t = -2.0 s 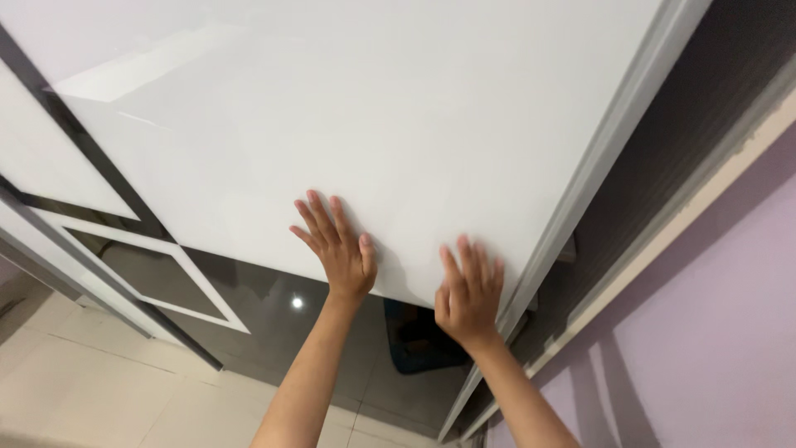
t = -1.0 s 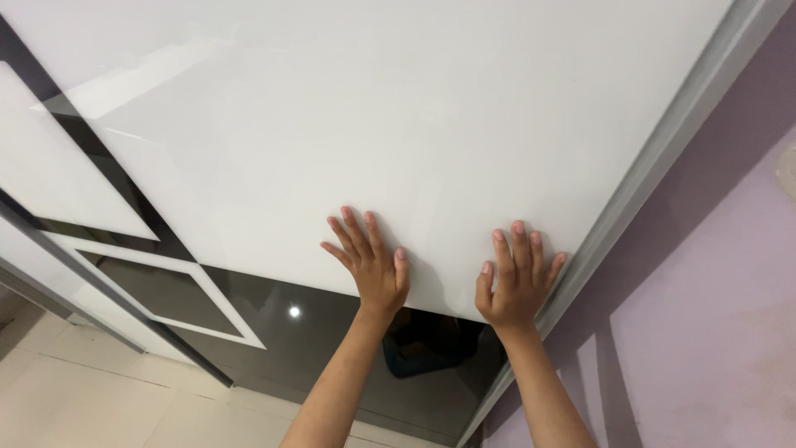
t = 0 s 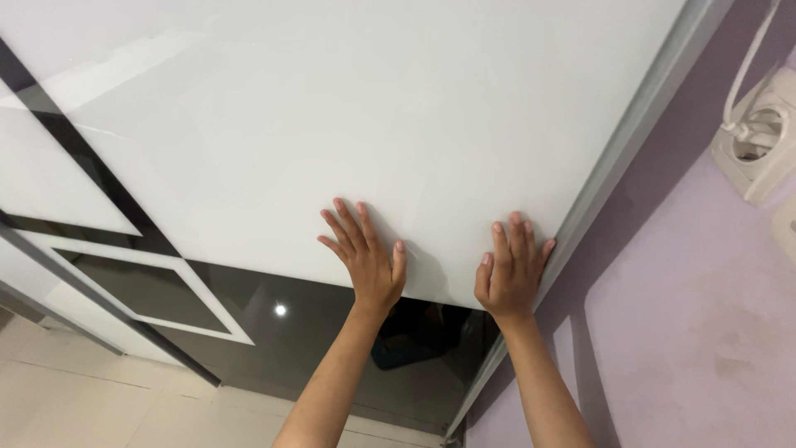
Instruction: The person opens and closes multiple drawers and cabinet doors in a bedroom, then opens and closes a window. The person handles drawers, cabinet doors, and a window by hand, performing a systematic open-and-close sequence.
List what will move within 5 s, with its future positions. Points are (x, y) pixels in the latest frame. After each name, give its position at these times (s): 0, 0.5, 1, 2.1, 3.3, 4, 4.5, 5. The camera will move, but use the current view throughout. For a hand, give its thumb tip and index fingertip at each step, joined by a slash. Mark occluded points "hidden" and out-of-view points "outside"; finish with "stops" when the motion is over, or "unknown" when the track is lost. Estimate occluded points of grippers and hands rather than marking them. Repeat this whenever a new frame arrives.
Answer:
white sliding wardrobe door with black pattern: (367, 180) (301, 261) (301, 261) (301, 261) (301, 261) hidden hidden hidden
black and white sliding wardrobe door: (44, 289) (44, 289) (44, 289) (44, 289) (44, 289) (25, 171) (22, 170) (9, 174)
left hand: (399, 239)/(359, 206) (396, 267)/(373, 231) (268, 352)/(278, 308) outside outside outside outside outside
right hand: (491, 253)/(498, 224) (507, 279)/(521, 248) (371, 350)/(361, 317) (60, 429)/(7, 399) (10, 270)/outside (14, 244)/outside (9, 245)/outside outside

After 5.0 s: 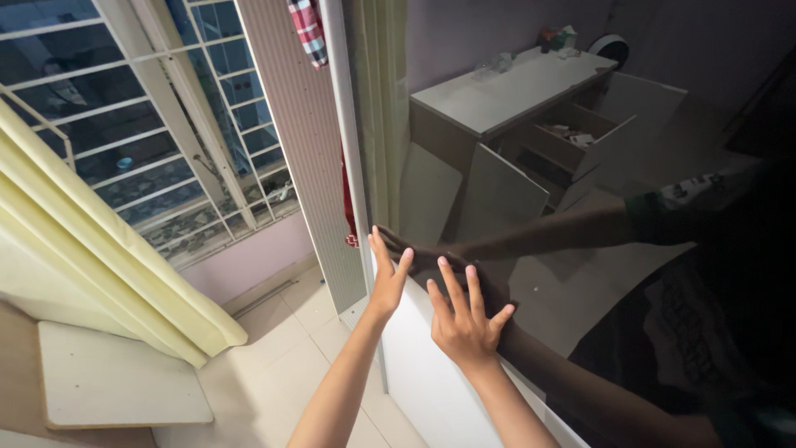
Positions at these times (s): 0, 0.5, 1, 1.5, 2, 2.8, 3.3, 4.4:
black and white sliding wardrobe door: (529, 249) (535, 238) (533, 221) (511, 211) (480, 203) (457, 178) (461, 174) (484, 192)
left hand: (409, 251)/(374, 228) (425, 249)/(384, 207) (419, 239)/(378, 198) (413, 232)/(374, 191) (396, 229)/(357, 188) (364, 204)/(338, 176) (358, 185)/(339, 160) (361, 203)/(366, 181)
right hand: (445, 294)/(436, 280) (440, 290)/(430, 278) (435, 280)/(423, 268) (427, 275)/(414, 261) (408, 271)/(396, 259) (380, 240)/(370, 231) (398, 249)/(388, 241) (394, 237)/(388, 223)

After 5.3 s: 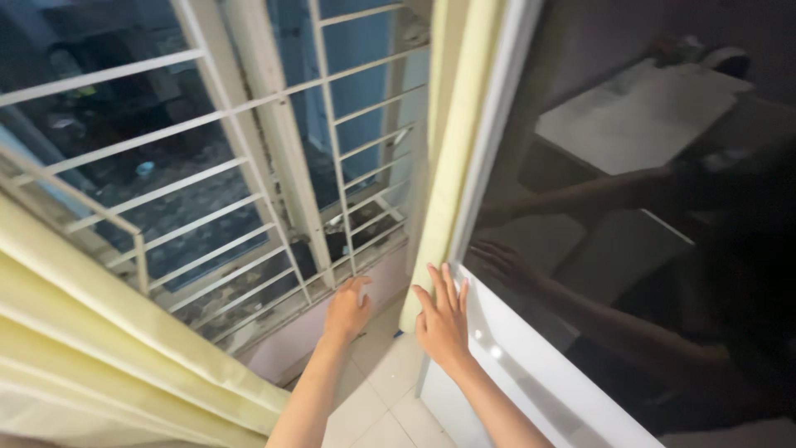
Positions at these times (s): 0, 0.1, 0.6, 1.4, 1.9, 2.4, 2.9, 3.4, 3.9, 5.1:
white-framed glass window sash: (348, 112) (348, 112) (348, 112) (348, 112) (348, 112) (348, 112) (348, 112) (348, 112) (348, 112) (411, 112)
left hand: (366, 298)/(370, 279) (356, 298)/(357, 281) (356, 272)/(358, 258) (405, 256)/(396, 236) (407, 230)/(403, 218) (412, 205)/(410, 205) (411, 206)/(409, 203) (407, 210)/(402, 207) (401, 222)/(399, 212) (365, 200)/(361, 192)
right hand: (426, 313)/(415, 288) (417, 310)/(407, 287) (413, 293)/(408, 271) (429, 277)/(432, 253) (419, 242)/(413, 224) (423, 214)/(420, 212) (426, 217)/(420, 213) (423, 234)/(417, 214) (430, 206)/(429, 193) (381, 152)/(372, 125)

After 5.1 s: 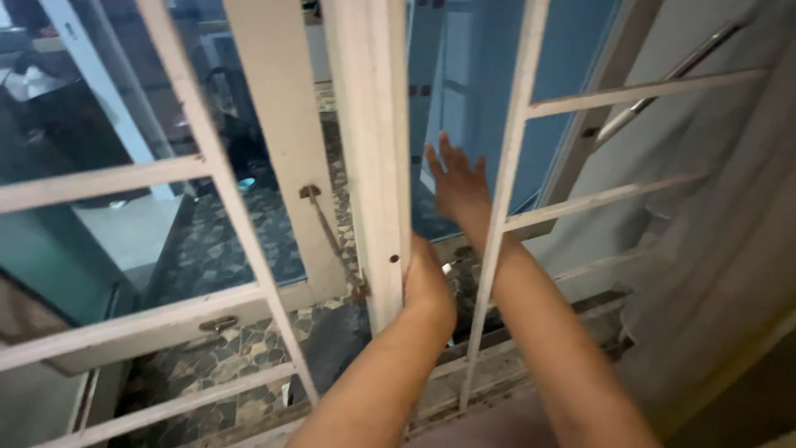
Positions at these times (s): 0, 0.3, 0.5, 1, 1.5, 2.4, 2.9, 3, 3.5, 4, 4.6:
white-framed glass window sash: (510, 100) (515, 105) (513, 107) (508, 107) (496, 102) (521, 130) (563, 165) (550, 165) (550, 165) (550, 165) (570, 187)
left hand: (391, 281)/(388, 262) (403, 290)/(399, 269) (401, 293)/(394, 268) (388, 287)/(389, 260) (429, 293)/(429, 280) (486, 334)/(499, 319) (501, 346)/(506, 312) (505, 350)/(510, 308) (518, 361)/(529, 311) (527, 369)/(545, 313) (534, 372)/(553, 314)
right hand: (443, 193)/(430, 143) (459, 202)/(441, 151) (460, 198)/(444, 150) (454, 195)/(435, 149) (456, 202)/(428, 150) (486, 212)/(456, 167) (620, 316)/(630, 293) (595, 351)/(590, 328) (564, 367)/(570, 333) (582, 369)/(610, 337) (568, 358)/(579, 333)

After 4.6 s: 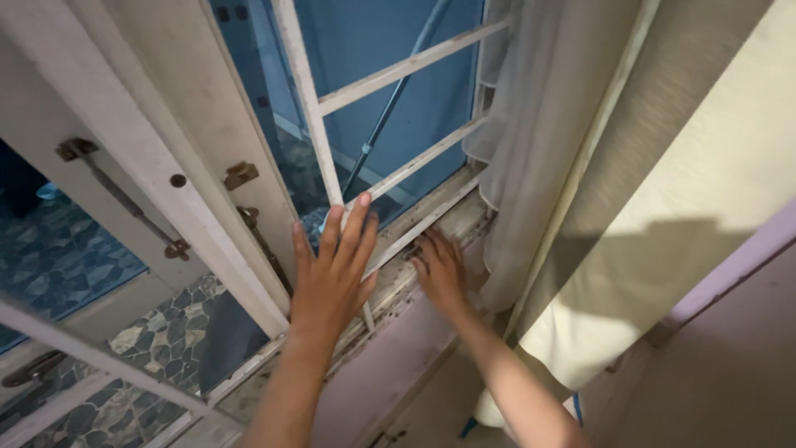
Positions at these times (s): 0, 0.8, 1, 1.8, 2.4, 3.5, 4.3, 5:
white-framed glass window sash: (367, 106) (372, 109) (377, 110) (147, 6) stops
white-framed glass window sash: (50, 236) (50, 236) (50, 236) (50, 236) (50, 236) outside outside outside
metal window stay hook: (127, 202) (127, 202) (127, 202) (127, 202) (45, 145) (53, 131) (18, 136) outside
left hand: (373, 273)/(370, 219) (373, 279)/(372, 221) (372, 280)/(373, 222) (306, 316)/(312, 282) (28, 241)/(9, 198) (64, 164)/(25, 97) (57, 173)/(22, 101) outside
right hand: (414, 259)/(418, 237) (426, 236)/(428, 236) (426, 250)/(429, 232) (364, 279)/(359, 248) (109, 176)/(116, 165) (116, 192)/(130, 186) (106, 188)/(122, 179) (100, 196)/(104, 191)

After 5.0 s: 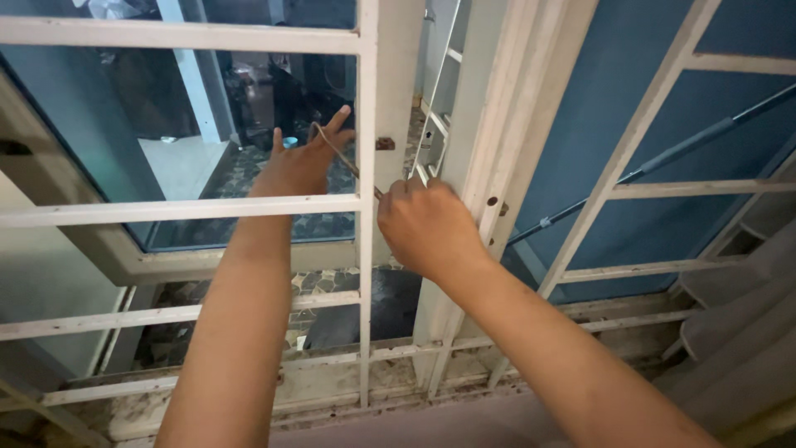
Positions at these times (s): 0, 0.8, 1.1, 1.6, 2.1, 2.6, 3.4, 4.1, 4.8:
white-framed glass window sash: (211, 124) (203, 133) (200, 125) (207, 135) (225, 135) (250, 167) (301, 175) (288, 208) (286, 219)
metal window stay hook: (352, 168) (360, 182) (371, 221) (404, 232) (436, 242) (470, 253) stops
left hand: (309, 178)/(353, 133) (300, 173)/(330, 135) (309, 155)/(334, 132) (317, 210)/(314, 206) (337, 207)/(359, 180) (344, 262)/(345, 256) (311, 329)/(293, 302) (288, 356)/(290, 343) (279, 375)/(286, 348)
right hand: (403, 220)/(407, 217) (401, 221)/(403, 218) (398, 232)/(404, 234) (399, 258)/(397, 246) (393, 279)/(392, 256) (388, 347)/(379, 331) (374, 340)/(362, 320) (369, 336)/(355, 316) (365, 329)/(350, 308)

